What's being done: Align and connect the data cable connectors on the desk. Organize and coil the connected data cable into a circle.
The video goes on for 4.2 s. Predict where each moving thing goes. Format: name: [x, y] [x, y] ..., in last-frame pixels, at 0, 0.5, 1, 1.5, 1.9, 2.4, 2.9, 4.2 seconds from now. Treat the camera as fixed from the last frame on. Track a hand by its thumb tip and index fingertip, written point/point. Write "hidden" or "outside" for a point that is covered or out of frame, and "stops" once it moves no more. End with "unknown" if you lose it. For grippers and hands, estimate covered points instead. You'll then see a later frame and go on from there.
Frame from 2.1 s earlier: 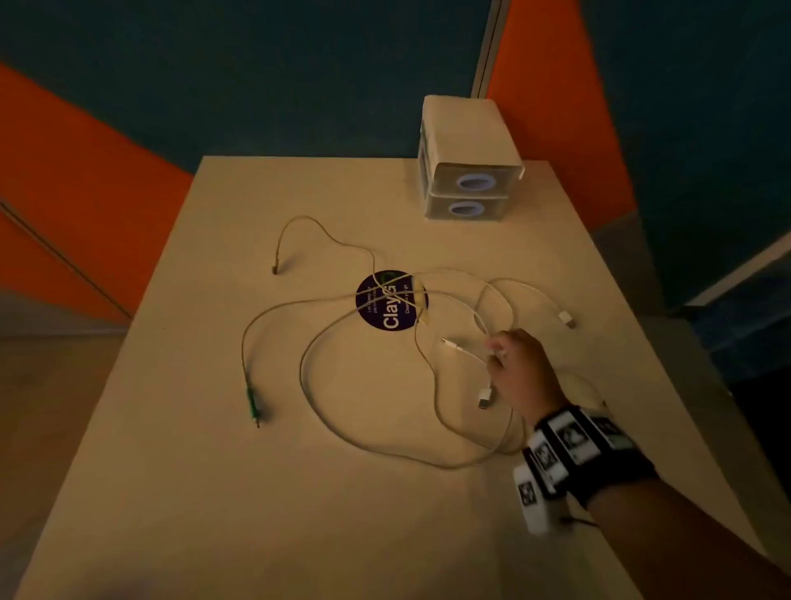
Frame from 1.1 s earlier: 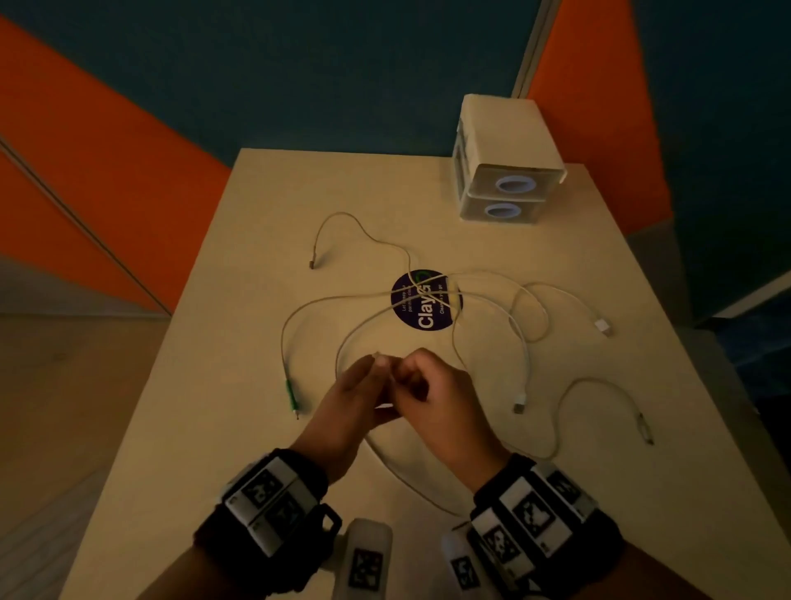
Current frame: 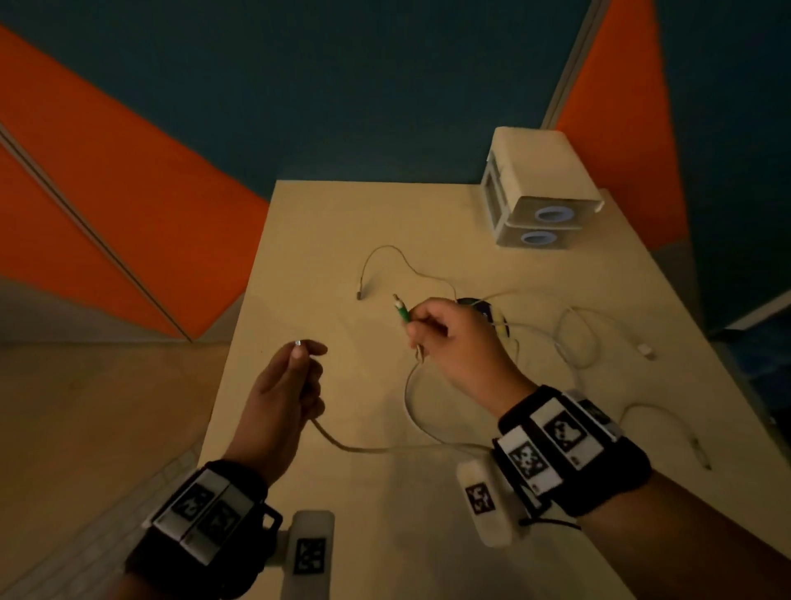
bunch of white data cables: [463, 359] [509, 373] [487, 381] [492, 387] [491, 383] [504, 387] [562, 361] [500, 304]
left hand: [299, 346]/[327, 356] [401, 367]/[426, 383] [343, 343]/[366, 356] [363, 350]/[389, 363] [349, 357]/[376, 366] [343, 328]/[379, 332] [561, 205]/[583, 231] outside
right hand: [406, 323]/[402, 329] [398, 390]/[420, 387] [596, 443]/[576, 427] [568, 451]/[565, 456] [602, 448]/[600, 431] [723, 414]/[713, 408] [590, 256]/[594, 247] [496, 428]/[505, 452]

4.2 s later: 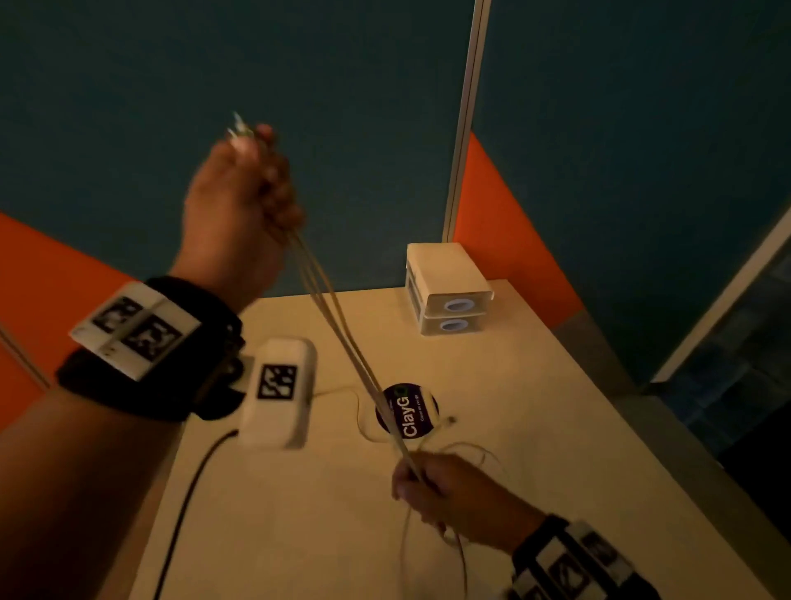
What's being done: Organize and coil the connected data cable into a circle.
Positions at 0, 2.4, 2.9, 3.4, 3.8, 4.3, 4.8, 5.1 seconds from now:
bunch of white data cables: [368, 377] [371, 386] [371, 408] [370, 430] [369, 449] [385, 420] [378, 414] [383, 406]
right hand: [398, 482]/[401, 499] [405, 473]/[422, 360] unknown

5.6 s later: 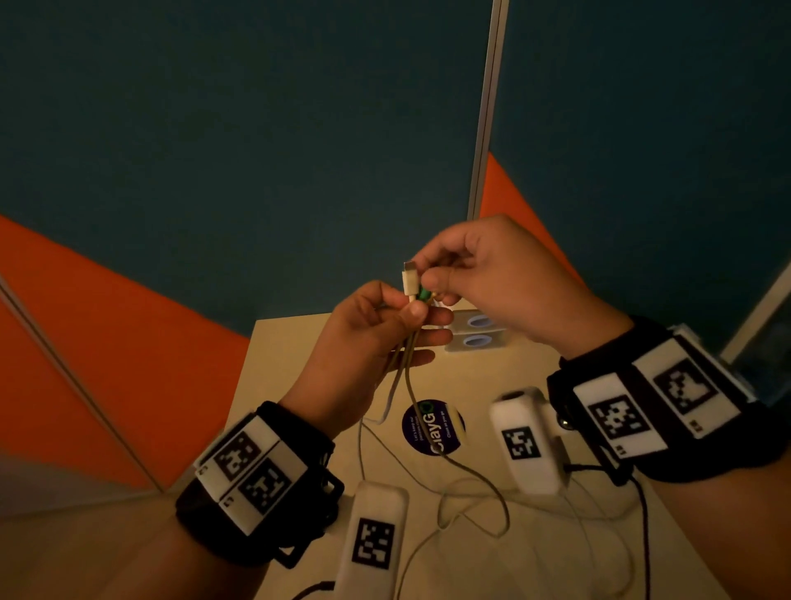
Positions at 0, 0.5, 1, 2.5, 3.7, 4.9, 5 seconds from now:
bunch of white data cables: [418, 427] [423, 434] [435, 436] [452, 350] [406, 337] [365, 316] [353, 304]
left hand: [421, 304]/[417, 308] [430, 316]/[424, 321] [422, 263]/[454, 281] [435, 289]/[462, 321] [396, 301]/[422, 308] [337, 244]/[365, 270] [312, 227]/[337, 251]
right hand: [415, 274]/[399, 265] [415, 279]/[390, 263] [414, 216]/[399, 217] [450, 246]/[438, 261] [418, 295]/[409, 279] [394, 423]/[380, 439] [402, 442]/[395, 456]

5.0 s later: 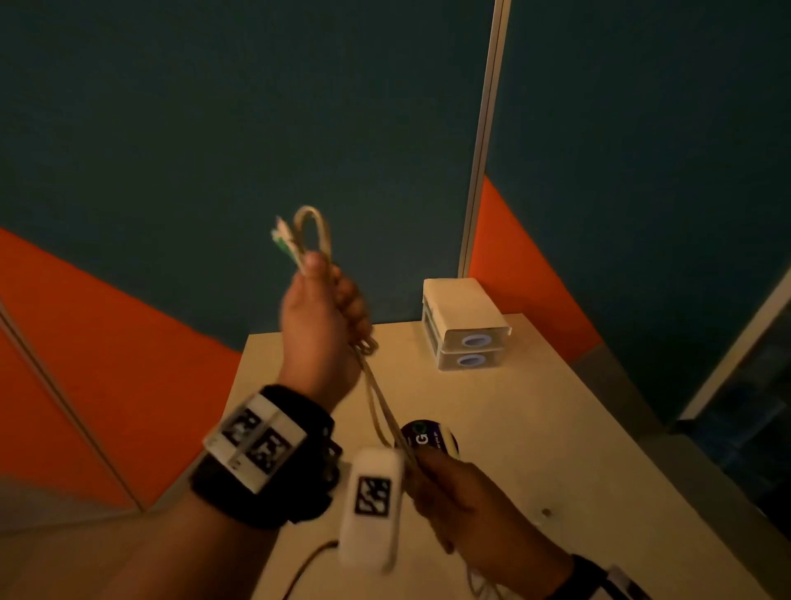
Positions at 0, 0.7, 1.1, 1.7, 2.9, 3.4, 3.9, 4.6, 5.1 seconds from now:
bunch of white data cables: [350, 328] [434, 369] [425, 373] [400, 362] [405, 375] [414, 374] [361, 307] [387, 358] [419, 389]
left hand: [310, 250]/[335, 275] [410, 312]/[441, 344] [440, 357]/[428, 375] [401, 342]/[401, 367] [437, 358]/[427, 387] [441, 339]/[441, 369] [359, 260]/[376, 289] [401, 308]/[403, 335] [428, 346]/[462, 373]
right hand: [396, 470]/[388, 485] [445, 268]/[438, 284] [434, 290]/[434, 296] [458, 298]/[459, 336] [421, 311]/[400, 327] [408, 310]/[390, 303] [384, 389]/[360, 403] [464, 376]/[446, 383] [432, 322]/[451, 310]

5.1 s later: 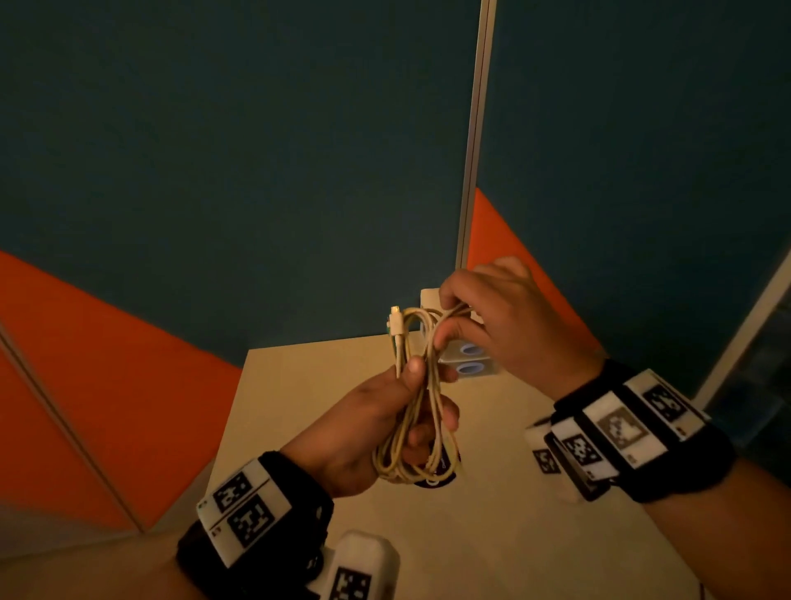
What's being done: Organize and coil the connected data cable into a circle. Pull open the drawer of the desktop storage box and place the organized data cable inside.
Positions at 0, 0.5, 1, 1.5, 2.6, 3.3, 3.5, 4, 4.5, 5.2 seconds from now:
bunch of white data cables: [418, 396] [414, 398] [413, 388] [404, 400] [443, 422] [436, 435] [439, 414] [482, 375] [481, 377] [489, 379]
clear plastic drawer with blue handle: [470, 367] [470, 367] [470, 367] [470, 367] [470, 367] [478, 372] [486, 385] [495, 390] [502, 388] [504, 386]
left hand: [425, 354]/[459, 379] [426, 368]/[434, 409] [429, 360]/[452, 355] [426, 384]/[435, 386] [463, 416]/[464, 421] [453, 428]/[449, 435] [455, 415]/[454, 417] [490, 373]/[478, 361] [481, 388]/[461, 365] [498, 381]/[481, 362]
right hand: [429, 331]/[446, 319] [420, 323]/[431, 350] [435, 329]/[396, 346] [417, 330]/[399, 342] [481, 379]/[476, 374] [478, 379]/[475, 380] [488, 403]/[484, 402] [495, 413]/[483, 415] [496, 410]/[483, 410] [493, 413]/[492, 410]

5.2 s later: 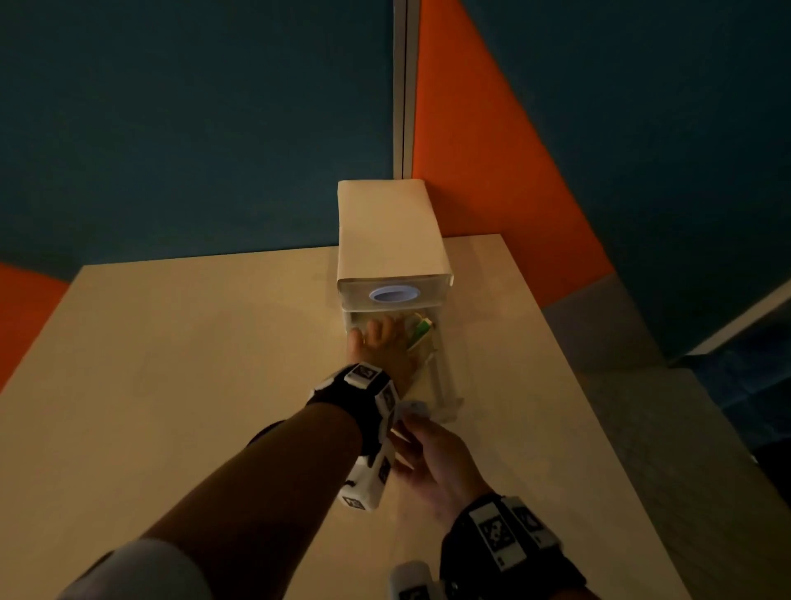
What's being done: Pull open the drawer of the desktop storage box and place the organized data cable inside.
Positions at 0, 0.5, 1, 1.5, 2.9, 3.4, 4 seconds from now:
bunch of white data cables: [414, 344] [413, 349] [403, 345] [400, 344] [395, 337] [390, 322] hidden
clear plastic drawer with blue handle: [418, 375] [409, 373] [398, 359] [399, 357] [396, 355] [393, 334] [392, 317]
left hand: [425, 350]/[408, 314] [409, 384]/[411, 336] [383, 365]/[385, 327] [395, 398]/[384, 384] [375, 397]/[390, 389] [358, 345]/[348, 336] [369, 319]/[339, 288]
right hand: [394, 417]/[390, 414] [398, 416]/[390, 416] [401, 394]/[392, 389] [398, 391]/[390, 387] [440, 384]/[429, 372] [439, 346]/[430, 337] [477, 394]/[450, 373]

